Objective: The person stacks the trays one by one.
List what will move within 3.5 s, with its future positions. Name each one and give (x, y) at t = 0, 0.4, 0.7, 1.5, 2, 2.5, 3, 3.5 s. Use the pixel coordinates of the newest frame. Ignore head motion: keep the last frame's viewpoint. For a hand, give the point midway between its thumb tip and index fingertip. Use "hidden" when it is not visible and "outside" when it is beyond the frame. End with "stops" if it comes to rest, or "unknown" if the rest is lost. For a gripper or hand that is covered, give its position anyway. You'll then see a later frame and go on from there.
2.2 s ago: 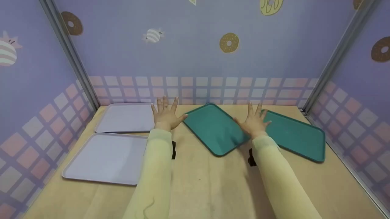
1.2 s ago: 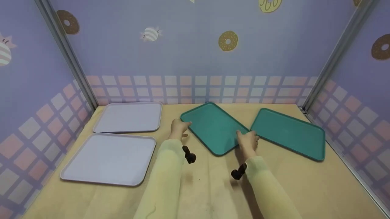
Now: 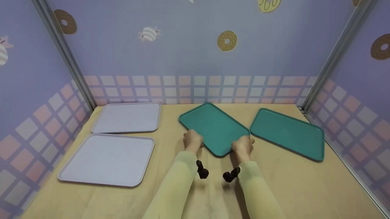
teal tray: (214, 129) (208, 136) (206, 144) (209, 151) (213, 153) stops
left hand: (197, 135) (182, 130) (168, 130) (171, 145) (173, 149) stops
right hand: (238, 139) (241, 139) (242, 140) (244, 142) (248, 148) stops

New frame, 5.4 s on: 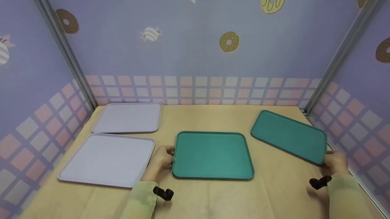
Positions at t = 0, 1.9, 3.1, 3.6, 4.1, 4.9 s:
teal tray: hidden (297, 161) (296, 159) (292, 157) (273, 149) (235, 145)
left hand: (172, 153) (255, 146) (254, 149) (248, 147) (230, 140) (194, 138)

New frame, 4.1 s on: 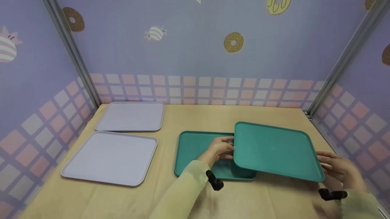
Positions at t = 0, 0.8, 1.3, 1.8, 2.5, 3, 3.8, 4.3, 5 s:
teal tray: (276, 150) (238, 145) (222, 146) (216, 150) (216, 151) (215, 153) (219, 152) (218, 153) (220, 148)
left hand: (232, 140) (197, 137) (181, 141) (176, 146) (176, 148) (174, 149) (179, 149) (179, 150) (113, 140)
right hand: (310, 151) (274, 143) (259, 142) (252, 146) (251, 149) (250, 150) (254, 149) (254, 149) (241, 142)

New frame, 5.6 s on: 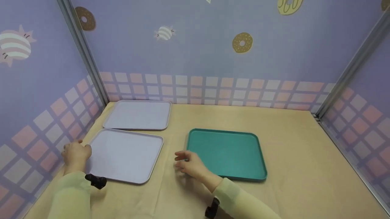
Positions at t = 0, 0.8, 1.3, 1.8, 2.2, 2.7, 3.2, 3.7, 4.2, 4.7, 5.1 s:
lavender tray: (121, 155) (122, 157) (124, 161) (129, 153) (142, 145) (164, 139) (189, 138) (213, 143) (226, 147) (225, 150) (226, 151)
left hand: (83, 141) (82, 151) unknown
right hand: (174, 155) (158, 157) (161, 157) (169, 148) (181, 141) (202, 136) (227, 136) (251, 140) (262, 144) (261, 149) (261, 150)

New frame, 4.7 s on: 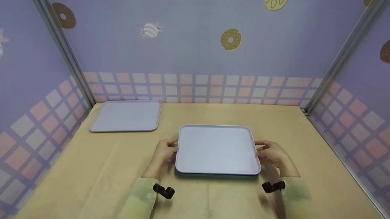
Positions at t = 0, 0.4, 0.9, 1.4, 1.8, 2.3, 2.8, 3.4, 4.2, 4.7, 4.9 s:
lavender tray: (126, 116) (126, 116) (126, 116) (126, 116) (126, 116) (126, 116) (126, 116) (126, 115) (126, 121) (128, 130) (129, 134)
left hand: (176, 141) (177, 141) (177, 143) (179, 143) (179, 145) (176, 143) (160, 138) (134, 129) (137, 135) (139, 146) (139, 152)

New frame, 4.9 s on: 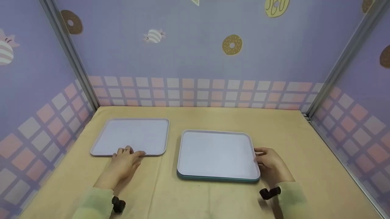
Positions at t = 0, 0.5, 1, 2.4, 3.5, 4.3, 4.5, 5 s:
lavender tray: (132, 137) (130, 145) (128, 153) (128, 154) (125, 157) (131, 147) (134, 146) (147, 140)
left hand: (141, 155) (140, 167) (138, 177) (81, 149) unknown
right hand: (252, 152) (252, 153) (252, 152) (175, 138) (163, 145) (171, 140) (174, 139) (187, 134)

